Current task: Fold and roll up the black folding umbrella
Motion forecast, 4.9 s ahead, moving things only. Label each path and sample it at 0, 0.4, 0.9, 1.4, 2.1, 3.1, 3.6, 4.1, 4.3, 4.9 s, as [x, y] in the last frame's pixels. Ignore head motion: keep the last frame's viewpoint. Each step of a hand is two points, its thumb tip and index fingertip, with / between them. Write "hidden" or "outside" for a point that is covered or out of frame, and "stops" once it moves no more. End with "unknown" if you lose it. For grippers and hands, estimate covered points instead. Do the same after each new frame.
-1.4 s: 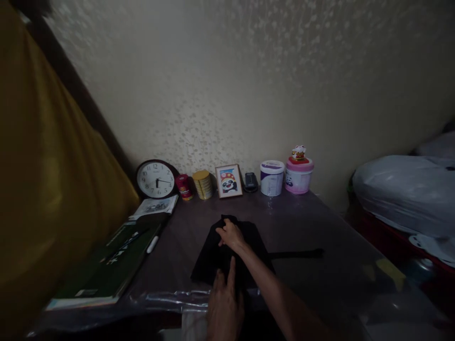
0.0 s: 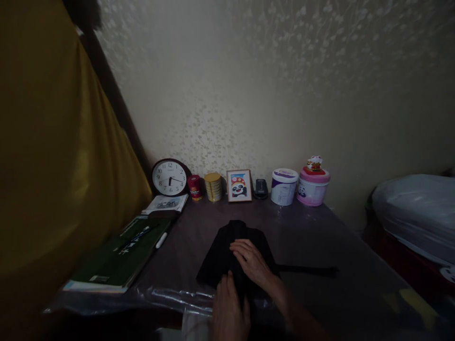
right hand: [235, 252]/[228, 249] [234, 228]/[230, 224] [238, 234]/[232, 230] [273, 246]/[269, 245] [264, 241]/[265, 249] [255, 243]/[256, 243] unknown

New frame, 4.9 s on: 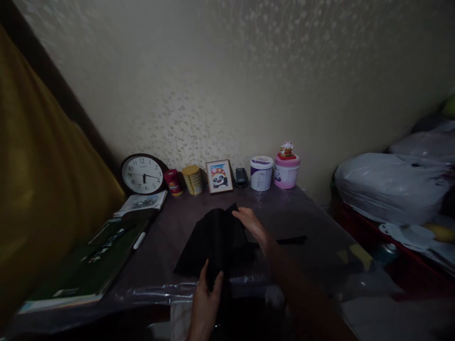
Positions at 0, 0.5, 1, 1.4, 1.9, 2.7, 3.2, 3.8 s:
right hand: [233, 213]/[234, 218] [209, 219]/[210, 216] [205, 225]/[208, 220] [206, 224]/[208, 220] [203, 224]/[205, 218] [243, 233]/[243, 233] [221, 238]/[215, 240] [216, 212]/[213, 206]

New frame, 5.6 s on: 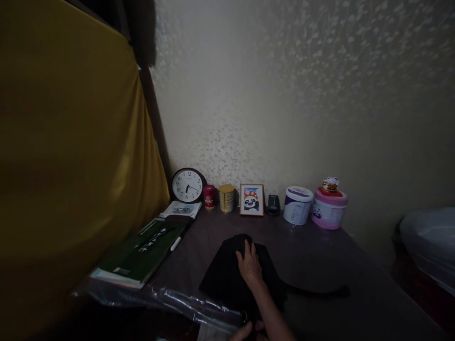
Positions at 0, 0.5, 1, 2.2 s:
black folding umbrella: [242, 276] [241, 276] [244, 276] [252, 277]
right hand: [240, 252]/[246, 241] [240, 252]/[246, 241] [241, 252]/[250, 242] [247, 263]/[260, 247]

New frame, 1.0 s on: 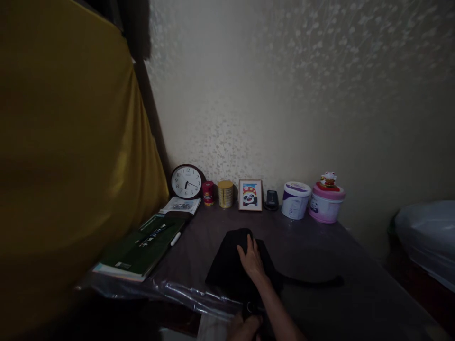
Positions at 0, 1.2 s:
left hand: [258, 312]/[260, 320] [261, 327]/[245, 298]
right hand: [240, 247]/[249, 236] [246, 256]/[259, 241]

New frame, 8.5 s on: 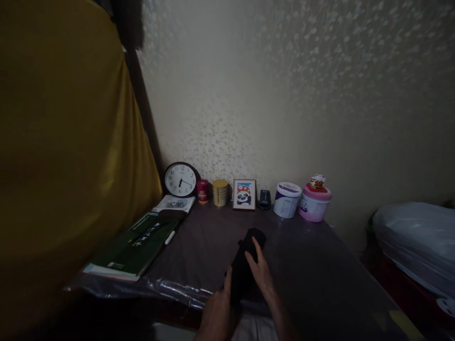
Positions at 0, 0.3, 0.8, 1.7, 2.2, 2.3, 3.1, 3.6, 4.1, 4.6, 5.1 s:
black folding umbrella: [244, 266] [241, 268] [241, 272] [243, 275] [244, 279] [245, 279] [244, 279] [244, 276] [245, 273] [242, 270] [241, 268]
left hand: [229, 306]/[229, 268] [226, 306]/[226, 271] [224, 305]/[227, 272] [232, 319]/[224, 276] [217, 318]/[231, 282] [218, 317]/[231, 281] [225, 324]/[229, 281] [226, 320]/[234, 279] [222, 314]/[233, 277] [221, 310]/[228, 274] [220, 304]/[226, 271]
right hand: [248, 252]/[253, 238] [247, 256]/[244, 251] [241, 252]/[235, 251] [247, 263]/[244, 265] [243, 263]/[241, 266] [242, 262]/[242, 267] [243, 256]/[240, 263] [273, 256]/[268, 255] [243, 261]/[238, 256] [237, 258]/[231, 257] [237, 257]/[230, 254]

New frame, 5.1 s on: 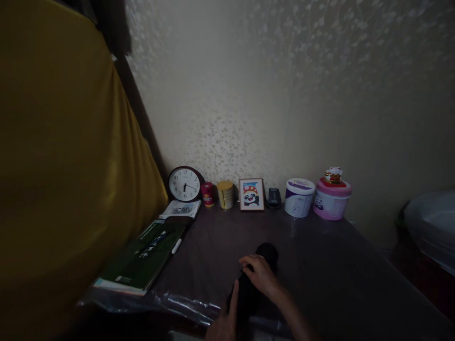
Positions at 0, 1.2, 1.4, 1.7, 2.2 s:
right hand: [246, 268]/[239, 264] [296, 282]/[291, 279] stops

